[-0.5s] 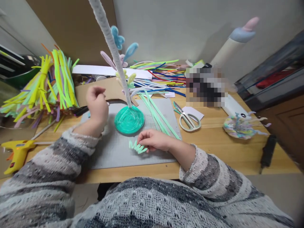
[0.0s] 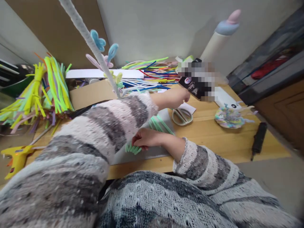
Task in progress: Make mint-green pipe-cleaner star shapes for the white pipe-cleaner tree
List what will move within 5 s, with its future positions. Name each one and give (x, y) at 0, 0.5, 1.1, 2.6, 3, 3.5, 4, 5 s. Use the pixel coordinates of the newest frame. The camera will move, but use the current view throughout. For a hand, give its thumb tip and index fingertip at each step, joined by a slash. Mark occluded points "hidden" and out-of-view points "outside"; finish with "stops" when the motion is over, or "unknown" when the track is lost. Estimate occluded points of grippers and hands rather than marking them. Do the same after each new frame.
mint-green pipe-cleaner star: (133, 149) (135, 149) (147, 156) (135, 144) stops
small white paper card: (187, 109) (188, 99) (124, 138) (136, 150) stops
left hand: (180, 103)/(185, 102) (183, 100)/(184, 98) (110, 141)/(120, 140) (129, 147)/(132, 143) (129, 146)/(132, 144) (131, 146)/(133, 147) (132, 147)/(133, 148) (132, 148)/(136, 147)
right hand: (135, 146)/(135, 147) (133, 145)/(135, 146) (146, 154)/(145, 154) (137, 140)/(134, 142) (145, 142)/(143, 141) (141, 144)/(143, 146) (139, 146)/(142, 149) (139, 147)/(141, 150)

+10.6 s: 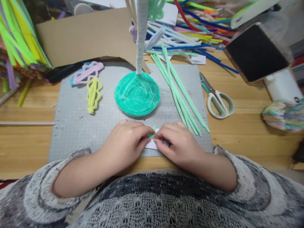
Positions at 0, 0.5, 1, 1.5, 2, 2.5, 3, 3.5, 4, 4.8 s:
right hand: (155, 139)/(157, 143) (155, 138)/(156, 142) (156, 138)/(156, 142) (156, 138)/(157, 142) (163, 141)/(158, 143) (161, 140)/(158, 141) (160, 140)/(156, 143) (163, 144)/(152, 141) (163, 152)/(151, 142) (162, 149)/(150, 139)

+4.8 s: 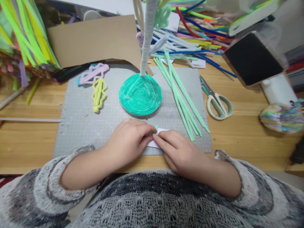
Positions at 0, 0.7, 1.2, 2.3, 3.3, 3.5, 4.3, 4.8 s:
mint-green pipe-cleaner star: (154, 132) (153, 132) (152, 133) (154, 130) (149, 126) (147, 125) stops
left hand: (151, 136)/(155, 134) (147, 135)/(154, 130) (142, 127)/(149, 123) (151, 143)/(157, 123) (155, 131)/(149, 128) (152, 129)/(147, 127) (153, 128)/(150, 128) (154, 126)/(148, 127)
right hand: (164, 147)/(152, 138) (163, 149)/(152, 139) (160, 148)/(153, 139) (164, 147)/(155, 138) (171, 132)/(154, 126) (164, 128)/(151, 123) (160, 131)/(148, 120) (169, 116)/(173, 122)

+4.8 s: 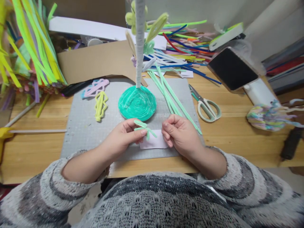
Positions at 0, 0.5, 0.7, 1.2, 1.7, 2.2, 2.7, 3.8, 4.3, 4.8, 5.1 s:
mint-green pipe-cleaner star: (145, 129) (143, 127) (146, 131) (148, 130) (152, 135) (151, 139) (152, 134) (151, 141) stops
left hand: (150, 131)/(145, 132) (148, 129)/(143, 131) (151, 134)/(145, 134) (151, 133)/(145, 134) (149, 136)/(148, 135) (146, 137)/(147, 137) (146, 135)/(148, 128) (145, 141)/(148, 134) (147, 138)/(147, 139) (147, 138)/(147, 138) (148, 138)/(149, 137)
right hand: (161, 121)/(166, 127) (171, 114)/(167, 118) (171, 118)/(168, 124) (152, 139)/(152, 130) (154, 135)/(154, 137) (155, 137)/(154, 137) (160, 133)/(159, 134) (157, 138)/(155, 139) stops

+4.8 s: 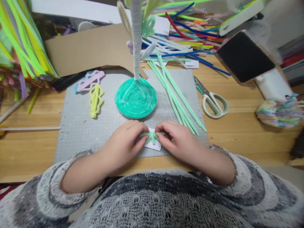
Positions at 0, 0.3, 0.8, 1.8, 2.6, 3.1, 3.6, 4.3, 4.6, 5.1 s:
mint-green pipe-cleaner star: (152, 137) (151, 137) (154, 141) (154, 152) (152, 140) (151, 148) (148, 138) (149, 133) (150, 132) (146, 129)
left hand: (146, 136)/(147, 136) (148, 136)/(149, 134) (149, 137)/(150, 138) (151, 147)/(150, 143) (153, 141)/(149, 142) (152, 147)/(148, 152) (152, 137)/(148, 141) (153, 132)/(150, 138) (153, 133)/(149, 135) (149, 127)/(146, 132)
right hand: (157, 135)/(155, 136) (156, 135)/(154, 136) (158, 138)/(156, 139) (156, 151)/(156, 153) (154, 141)/(153, 142) (154, 143)/(155, 144) (157, 140)/(154, 131) (157, 140)/(149, 138) (153, 137)/(151, 136) (163, 115)/(164, 126)

